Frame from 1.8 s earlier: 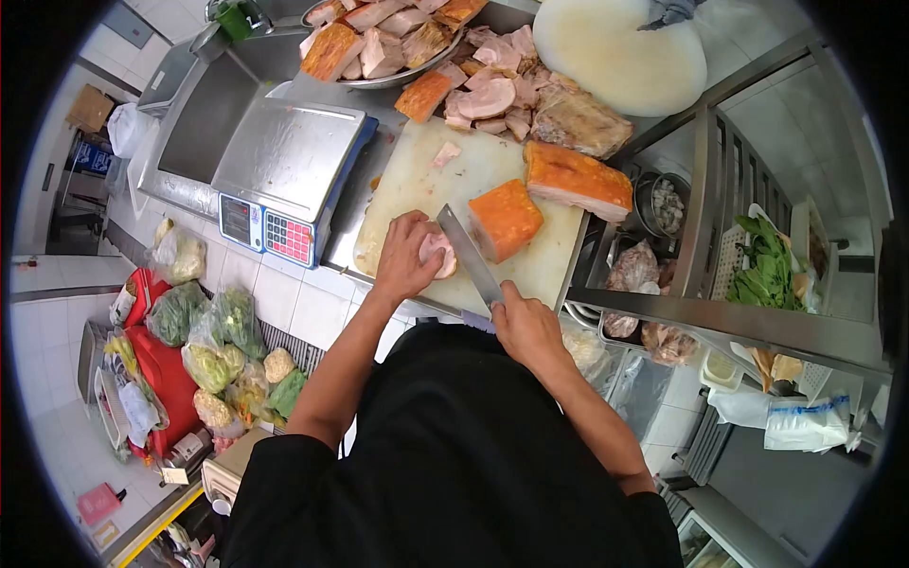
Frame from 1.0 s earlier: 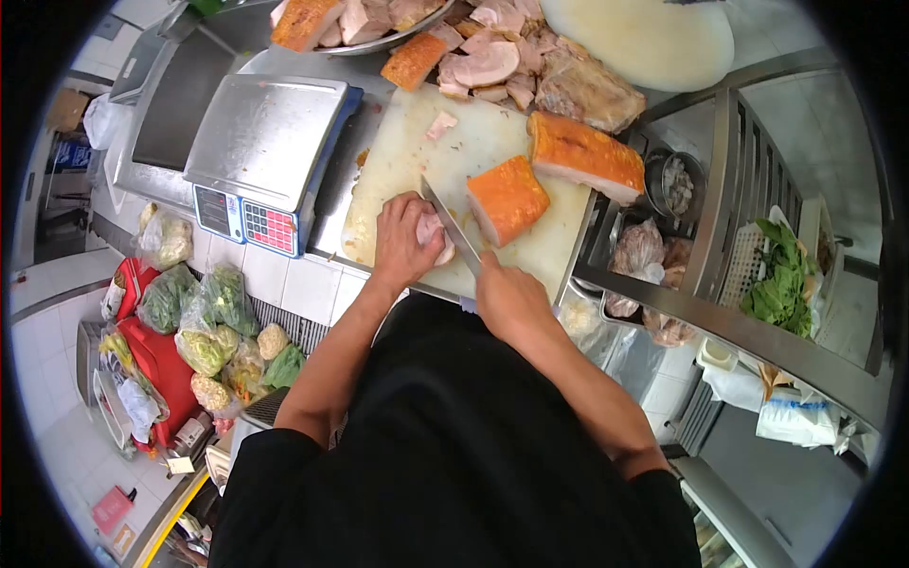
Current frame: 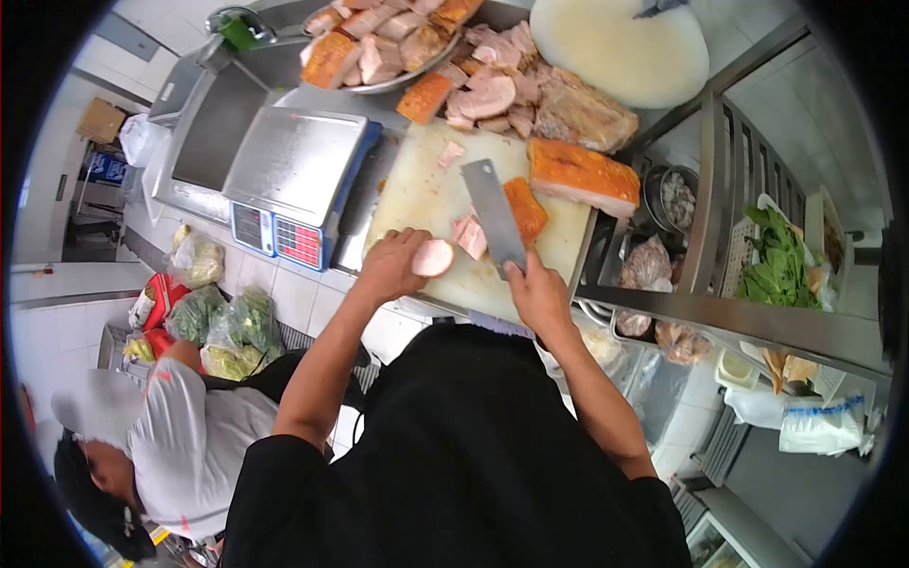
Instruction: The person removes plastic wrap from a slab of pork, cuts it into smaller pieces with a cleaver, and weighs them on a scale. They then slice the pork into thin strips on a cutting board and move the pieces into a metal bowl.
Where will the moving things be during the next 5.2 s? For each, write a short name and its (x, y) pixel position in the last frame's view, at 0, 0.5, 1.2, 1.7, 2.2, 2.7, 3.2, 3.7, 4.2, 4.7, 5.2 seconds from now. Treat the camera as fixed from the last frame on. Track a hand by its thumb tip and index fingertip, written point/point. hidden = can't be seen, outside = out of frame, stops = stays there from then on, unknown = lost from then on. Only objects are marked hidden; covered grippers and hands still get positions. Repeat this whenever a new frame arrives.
steel cleaver: (494, 216) (583, 269) (587, 273) (569, 264) (482, 251) (452, 248) (436, 221) (430, 221) (498, 197) (579, 266) (581, 267)
small pork chunk with orange skin: (430, 257) (302, 167) (294, 168) (319, 162) (420, 244) (424, 246) (425, 246) (425, 246) (422, 255) (360, 176) (295, 165)
thin pink pork slice: (469, 236) (469, 236) (449, 140) (456, 143) stops
left hand: (423, 275)/(426, 241) (307, 161)/(294, 166) (450, 147)/(409, 116) (324, 151)/(302, 133) (412, 236)/(404, 209) (424, 238)/(421, 216) (427, 238)/(422, 216) (425, 237)/(419, 216) (412, 270)/(428, 230) (366, 194)/(343, 177) (471, 218)/(481, 187)
right hand: (508, 268)/(522, 261) (574, 313)/(577, 310) (579, 318)/(582, 314) (567, 312)/(573, 304) (507, 305)/(513, 292) (478, 298)/(484, 287) (459, 268)/(464, 258) (458, 268)/(462, 262) (512, 251)/(523, 241) (570, 314)/(572, 306) (576, 316)/(579, 308)

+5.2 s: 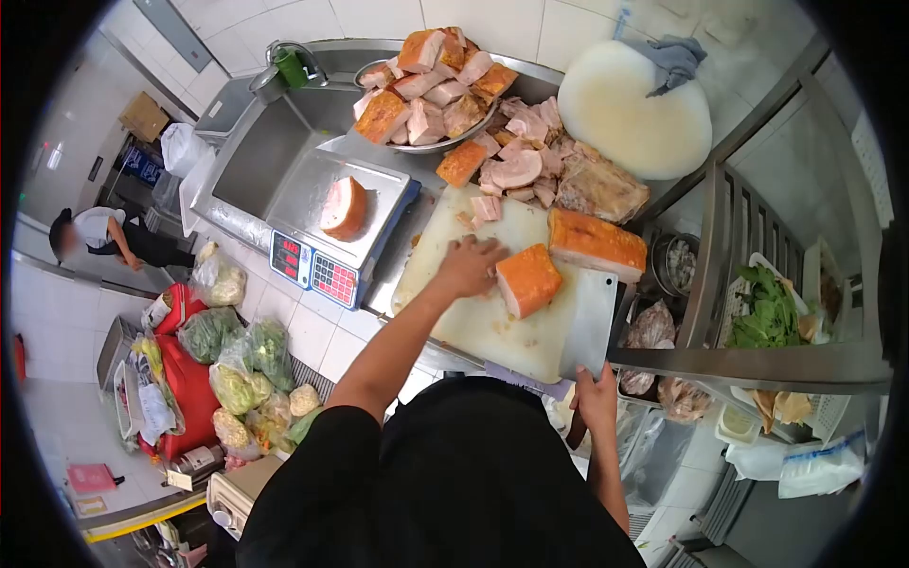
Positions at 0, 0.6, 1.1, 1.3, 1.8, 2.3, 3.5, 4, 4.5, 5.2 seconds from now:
steel cleaver: (589, 325) (594, 334) (560, 320) (539, 323) (522, 335) (511, 324) (462, 275) (455, 268) (514, 270) (576, 315)
small pork chunk with orange skin: (344, 209) (344, 209) (420, 252) (445, 287) (446, 287) (448, 291) (452, 294) (452, 294) (451, 306) (346, 216)
thin pink pork slice: (493, 264) (486, 217) (480, 180) stops
left hand: (494, 277)/(505, 250) (440, 188)/(431, 156) (421, 238)/(422, 226) (442, 277)/(427, 261) (434, 262)/(423, 249) (435, 287)/(434, 264) (453, 291)/(450, 272) (454, 293)/(450, 273) (439, 320)/(449, 293) (483, 292)/(482, 266)
right hand: (583, 368)/(585, 362) (586, 377)/(589, 369) (560, 366)/(564, 360) (549, 369)/(558, 361) (537, 378)/(548, 375) (527, 366)/(536, 360) (488, 324)/(491, 317) (480, 311)/(482, 304) (522, 317)/(530, 315) (570, 359)/(572, 353)

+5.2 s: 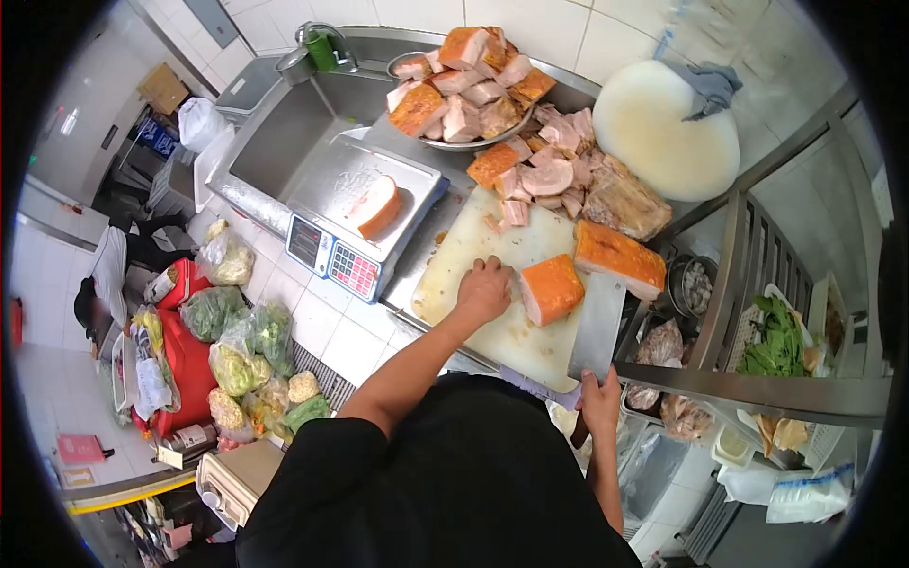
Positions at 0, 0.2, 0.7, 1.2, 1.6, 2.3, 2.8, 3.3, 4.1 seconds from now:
steel cleaver: (596, 328) (595, 333) (600, 337) (603, 339) (613, 348) (621, 365) (618, 354) (614, 361) (612, 351)
small pork chunk with orange skin: (375, 207) (375, 207) (375, 207) (381, 194) (507, 166) (535, 160) (535, 160) (536, 164) (449, 241)
rounded pork piece with browned skin: (547, 177) (547, 177) (547, 177) (547, 177) (547, 177) (557, 177) (471, 205) (459, 200) (459, 200)
thin pink pork slice: (498, 273) (485, 250) (491, 210) stops
left hand: (506, 297)/(507, 270) (496, 270)/(492, 257) (439, 201)/(432, 188) (397, 208)/(378, 180) (511, 185)/(504, 152) (554, 187)/(566, 164) (472, 196)/(473, 200) (528, 183)/(514, 158) (455, 243)/(444, 232)
right hand: (587, 371)/(589, 365) (586, 374)/(588, 369) (590, 378)/(593, 373) (591, 382)/(593, 379) (599, 390)/(600, 391) (606, 406)/(607, 406) (607, 395)/(607, 396) (604, 402)/(606, 401) (605, 393)/(605, 392)

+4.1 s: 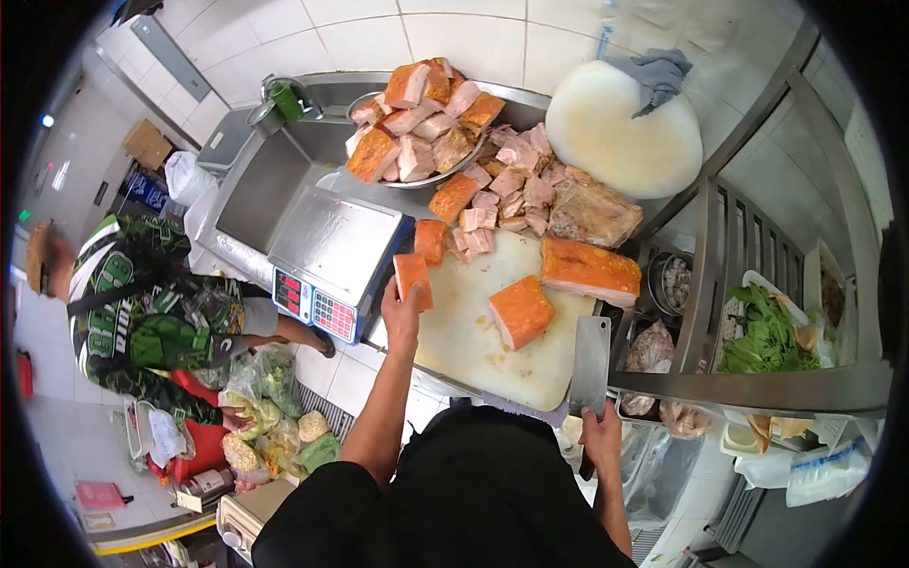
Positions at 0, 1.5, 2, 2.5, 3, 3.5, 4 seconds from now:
steel cleaver: (589, 365) (552, 364) (571, 354) (557, 359) stops
pork block with orange skin: (521, 311) (506, 324) (505, 315) (349, 229) (334, 243) (334, 243) (345, 238)
left hand: (418, 282)/(409, 271) (509, 340)/(489, 289) (515, 342)/(509, 296) (370, 243)/(343, 210) (486, 332)/(477, 307) (487, 342)/(483, 316) (363, 237)/(337, 216)
right hand: (586, 408)/(588, 406) (563, 408)/(568, 404) (574, 395)/(577, 393) (564, 399)/(566, 394) (565, 392)/(566, 389) stops

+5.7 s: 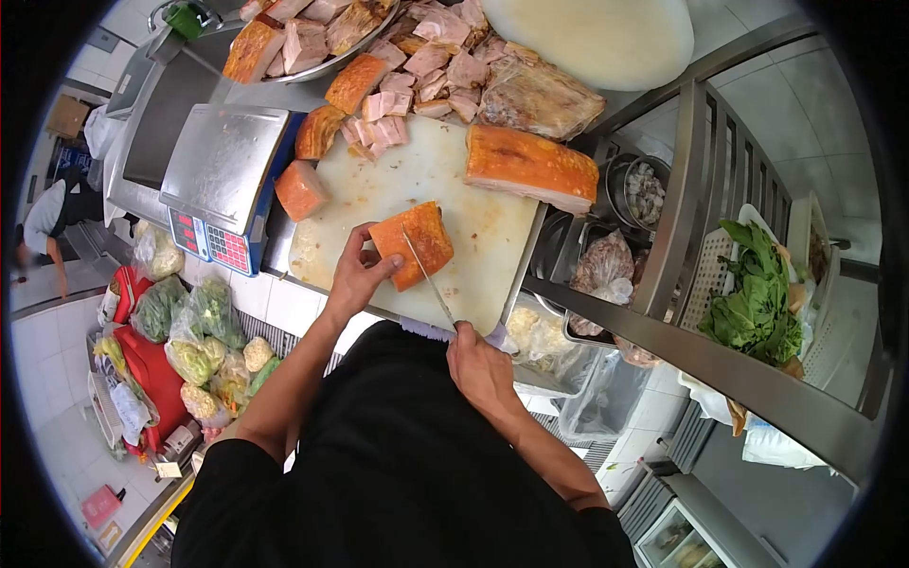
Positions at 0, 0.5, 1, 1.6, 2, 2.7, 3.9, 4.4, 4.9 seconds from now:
steel cleaver: (429, 280) (436, 278) (435, 268) (397, 213) (418, 246) (419, 251) (406, 223) (440, 284) (432, 249)
pork block with orange skin: (412, 244) (413, 245) (416, 244) (416, 241) (420, 242) (421, 243) (399, 243) (380, 211) (215, 164)
narrow pork chunk with orange skin: hidden hidden hidden hidden hidden hidden (428, 226) (437, 236) (442, 204)
left hand: (400, 259)/(384, 227) (401, 260)/(379, 225) (402, 240)/(384, 216) (404, 239)/(386, 215) (404, 241)/(388, 218) (401, 241)/(385, 219) (414, 272)/(384, 235) (378, 238)/(357, 212) (221, 185)/(183, 178)
right hand: (455, 342)/(463, 329) (459, 339)/(467, 328) (462, 329)/(475, 328) (430, 271)/(440, 265) (449, 307)/(460, 301) (441, 306)/(454, 301) (440, 287)/(444, 278) (472, 341)/(485, 337) (458, 294)/(473, 286)

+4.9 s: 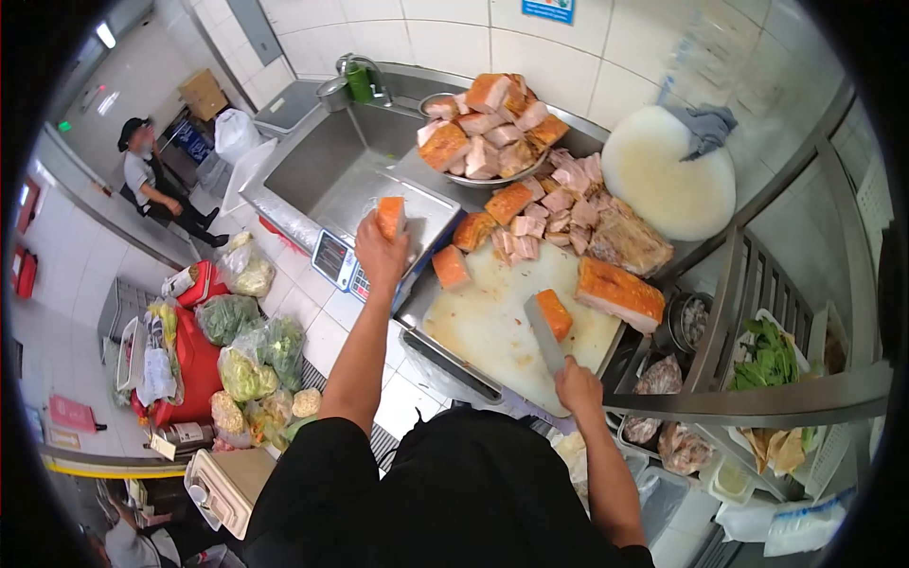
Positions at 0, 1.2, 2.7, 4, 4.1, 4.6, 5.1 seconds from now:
steel cleaver: (545, 337) (567, 365) (513, 328) (609, 369) (607, 365) (597, 369) (597, 367)
pork block with orange skin: (391, 217) (482, 297) (499, 335) (386, 227) (386, 227) (386, 227) (394, 223)
thin pink pork slice: hidden hidden hidden (535, 320) (536, 322) (515, 278) (520, 274)
left hand: (401, 235)/(372, 212) (477, 284)/(474, 266) (499, 331)/(498, 316) (485, 274)/(467, 247) (532, 337)/(523, 296) (523, 280)/(513, 246) (397, 241)/(383, 213)
right hand: (558, 372)/(567, 371) (572, 407)/(580, 407) (533, 370)/(534, 364) (594, 406)/(598, 404) stops

